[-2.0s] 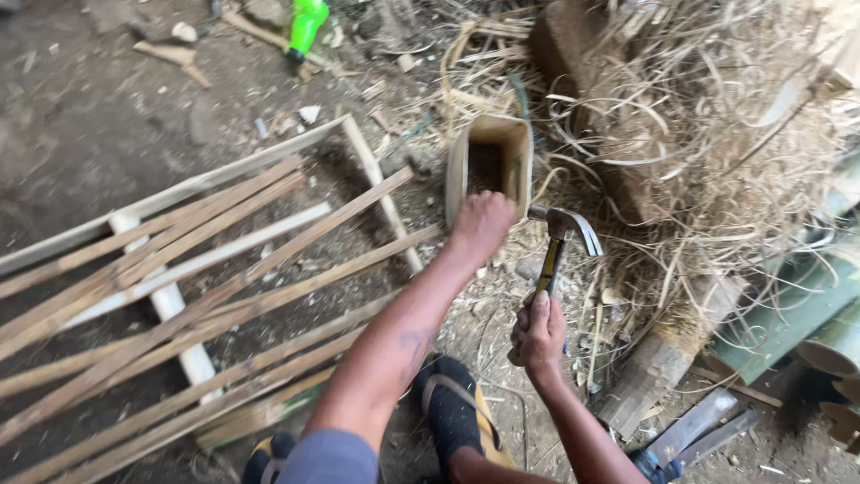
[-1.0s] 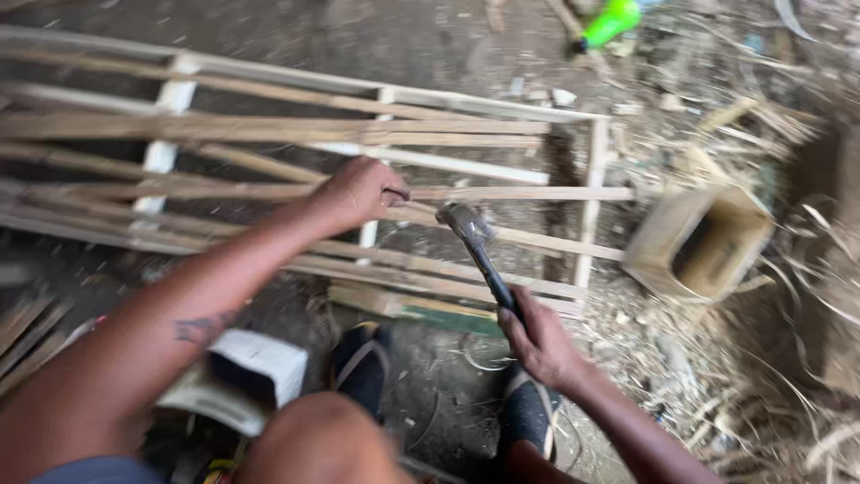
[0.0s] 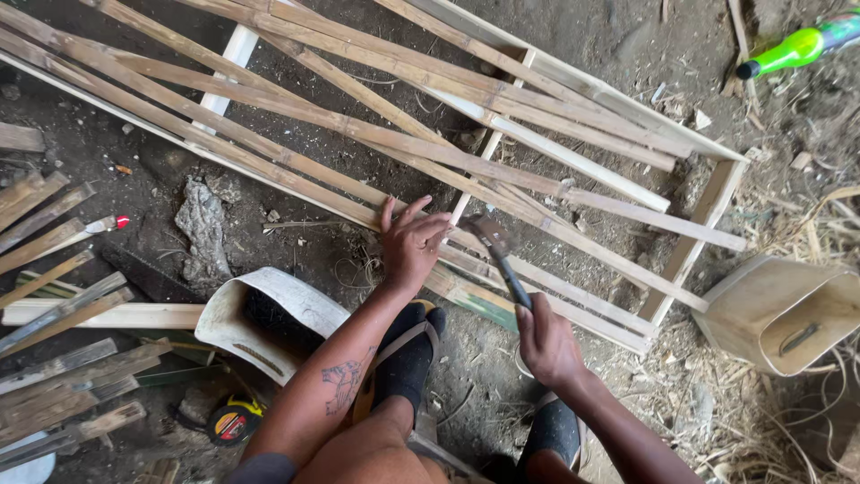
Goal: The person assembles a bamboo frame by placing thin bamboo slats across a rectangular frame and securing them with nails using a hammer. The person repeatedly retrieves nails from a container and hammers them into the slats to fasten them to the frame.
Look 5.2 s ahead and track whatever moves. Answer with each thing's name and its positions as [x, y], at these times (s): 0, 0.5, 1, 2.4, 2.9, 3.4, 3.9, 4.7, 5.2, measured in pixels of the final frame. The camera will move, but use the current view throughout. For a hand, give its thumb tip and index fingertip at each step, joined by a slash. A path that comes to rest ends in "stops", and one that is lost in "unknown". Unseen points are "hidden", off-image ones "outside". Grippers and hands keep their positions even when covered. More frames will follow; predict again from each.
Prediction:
claw hammer with yellow and black handle: [508, 273] [507, 280] [507, 281] [510, 289] [571, 292] [529, 339] [546, 356] stops
left hand: [444, 228]/[447, 225] [439, 198]/[416, 222] [431, 191]/[415, 226] [431, 190]/[419, 222] [430, 190]/[413, 222] [449, 221]/[417, 224] [585, 271]/[581, 270] [682, 335]/[687, 328] [592, 290]/[605, 286]
right hand: [520, 306]/[523, 314] [520, 312]/[524, 317] [520, 312]/[523, 318] [529, 336]/[521, 331] [555, 331]/[534, 321] [546, 365]/[545, 350] [671, 345]/[678, 342] [805, 340]/[793, 349] [627, 309]/[626, 305]

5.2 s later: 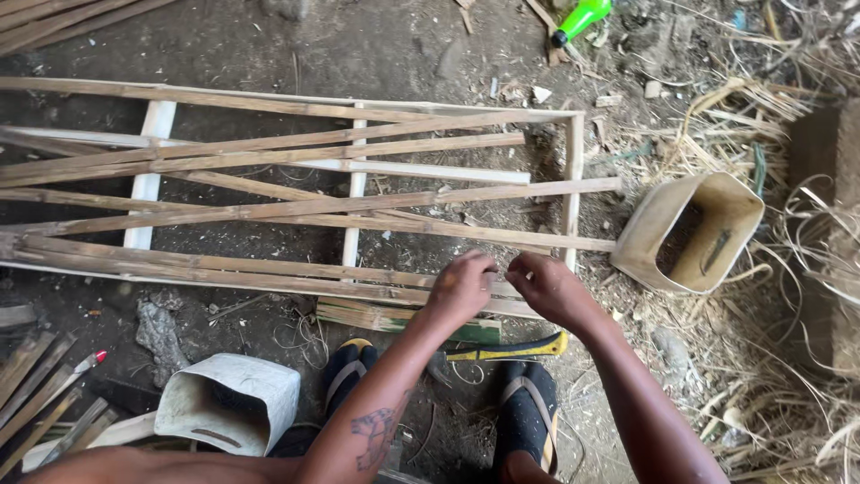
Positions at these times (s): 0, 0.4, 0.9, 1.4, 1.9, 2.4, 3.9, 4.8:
long bamboo slat: [289, 208] [281, 206] [279, 224] [273, 228] [266, 224] [272, 227] [273, 228] [306, 219]
long bamboo slat: [316, 221] [316, 221] [316, 221] [316, 221] [272, 197] [270, 201] [276, 194] hidden
bamboo slat: [255, 157] [255, 157] [255, 157] [255, 157] [255, 157] [238, 162] hidden [269, 241]
thin white strip: [329, 164] [329, 164] [329, 164] [329, 164] [329, 164] [329, 164] [225, 211] [269, 200]
left hand: [485, 274]/[494, 266] [334, 199]/[337, 195] [335, 217]/[331, 201] [333, 205]/[331, 201] [290, 216]/[289, 216] [313, 207]/[311, 208] [321, 205]/[317, 201] [388, 242]/[381, 230]
right hand: [512, 277]/[514, 274] [493, 227]/[496, 206] [486, 221]/[484, 207] [467, 245]/[469, 232] [473, 194]/[475, 190] [449, 144]/[445, 131] [439, 210]/[438, 186] [487, 261]/[498, 256]

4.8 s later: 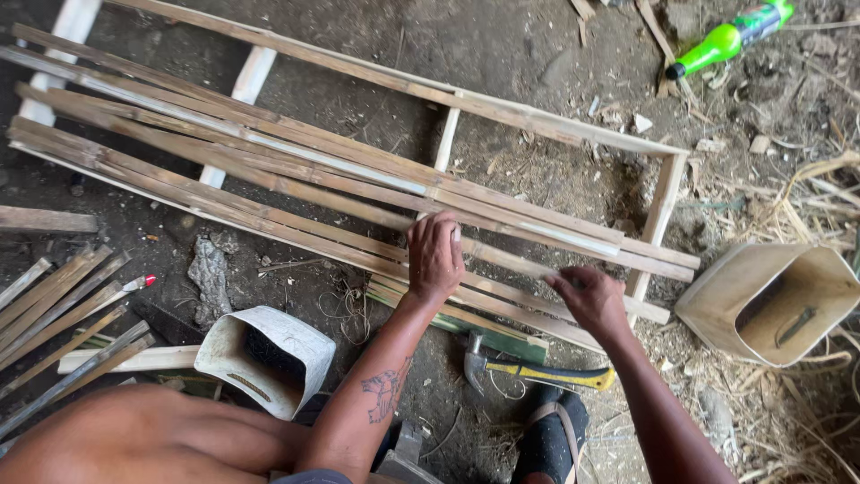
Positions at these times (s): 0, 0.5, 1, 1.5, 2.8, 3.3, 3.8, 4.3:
claw hammer with yellow and black handle: [535, 372] [535, 372] [535, 372] [535, 372] [642, 419] [630, 386] [659, 396] [686, 450]
bamboo slat: [343, 206] [334, 220] [341, 225] [382, 230] [332, 208] stops
left hand: [457, 236]/[454, 223] [437, 237]/[436, 227] [492, 254]/[494, 244] [540, 264]/[547, 259] [613, 313]/[622, 312] [617, 307]/[619, 310] [600, 308]/[589, 306] [589, 306]/[586, 307]
right hand: [548, 279]/[558, 276] [536, 285]/[547, 281] [643, 319]/[651, 314] [631, 320]/[630, 315] [628, 456]/[628, 452] [625, 425]/[619, 437] [643, 434]/[632, 446] [672, 477]/[663, 453]

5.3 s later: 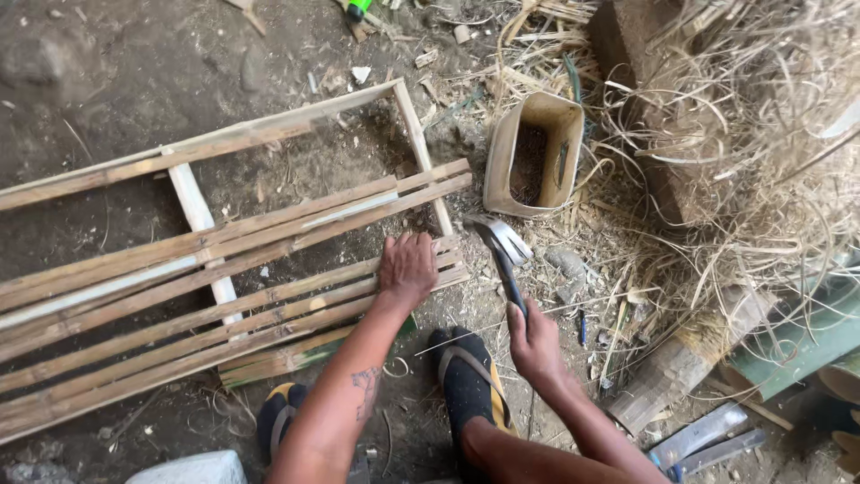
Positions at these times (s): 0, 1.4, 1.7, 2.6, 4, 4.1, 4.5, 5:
claw hammer with yellow and black handle: [508, 278] [370, 287] [312, 298] [315, 300] [311, 301] [316, 305] [320, 294] [356, 284]
left hand: [431, 251]/[428, 253] [201, 280]/[199, 273] [213, 300]/[208, 294] [221, 308]/[221, 298] [228, 313]/[223, 302] stops
right hand: [511, 309]/[512, 322] [391, 315]/[406, 319] [322, 320]/[344, 319] [320, 328]/[347, 334] [308, 333]/[335, 339] [314, 333]/[339, 333] [302, 343]/[315, 337] [305, 346]/[292, 339]

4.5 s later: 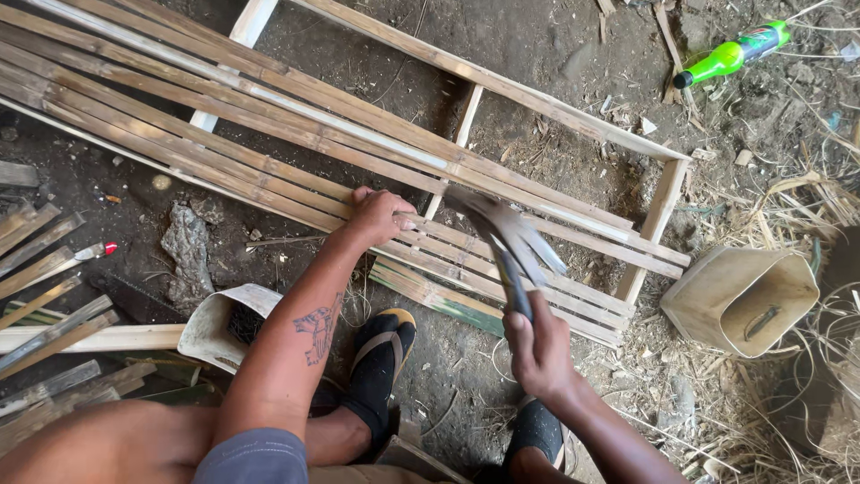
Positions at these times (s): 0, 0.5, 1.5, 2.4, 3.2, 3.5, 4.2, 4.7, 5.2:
claw hammer with yellow and black handle: [512, 276] [560, 295] [526, 366] [536, 362] stops
long bamboo slat: [363, 160] [363, 160] [363, 160] [363, 160] [363, 160] [361, 165] [348, 176] [354, 185] [372, 186]
long bamboo slat: hidden hidden [362, 157] [362, 157] [362, 157] [363, 154] [392, 140] stops
left hand: [414, 227]/[415, 218] [413, 228]/[413, 218] [509, 253]/[507, 254] [699, 339]/[703, 331] [490, 215]/[485, 217] [415, 183]/[413, 182] [400, 214]/[394, 207] [348, 143]/[345, 145] [462, 203]/[463, 196]
right hand: [516, 314]/[512, 313] [535, 323]/[508, 304] [577, 373]/[589, 364] [740, 315]/[737, 315] [594, 248]/[600, 244] [587, 220]/[597, 204] [555, 259]/[560, 251] [550, 266]/[557, 257] [602, 274]/[607, 250]

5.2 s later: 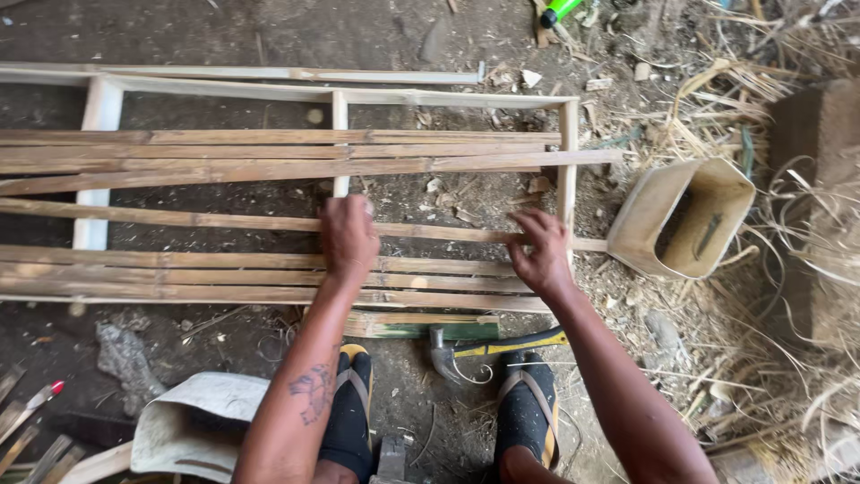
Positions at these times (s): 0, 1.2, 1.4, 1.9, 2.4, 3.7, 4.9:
claw hammer with yellow and black handle: [497, 346] [595, 237] [594, 235] [592, 235] [597, 312] [598, 313] [645, 349]
long bamboo slat: [282, 223] [300, 234] [307, 238] [314, 239] [324, 237] stops
left hand: [363, 214]/[361, 207] [454, 231]/[459, 223] [451, 232]/[455, 227] [554, 246]/[558, 240] [558, 254]/[561, 251] [528, 253]/[530, 253] [530, 253]/[532, 252]
right hand: [511, 237]/[507, 214] [581, 260]/[576, 264] [572, 257]/[570, 263] [578, 260]/[584, 268] [605, 343]/[596, 355] [601, 344]/[585, 353] [629, 360]/[615, 348]

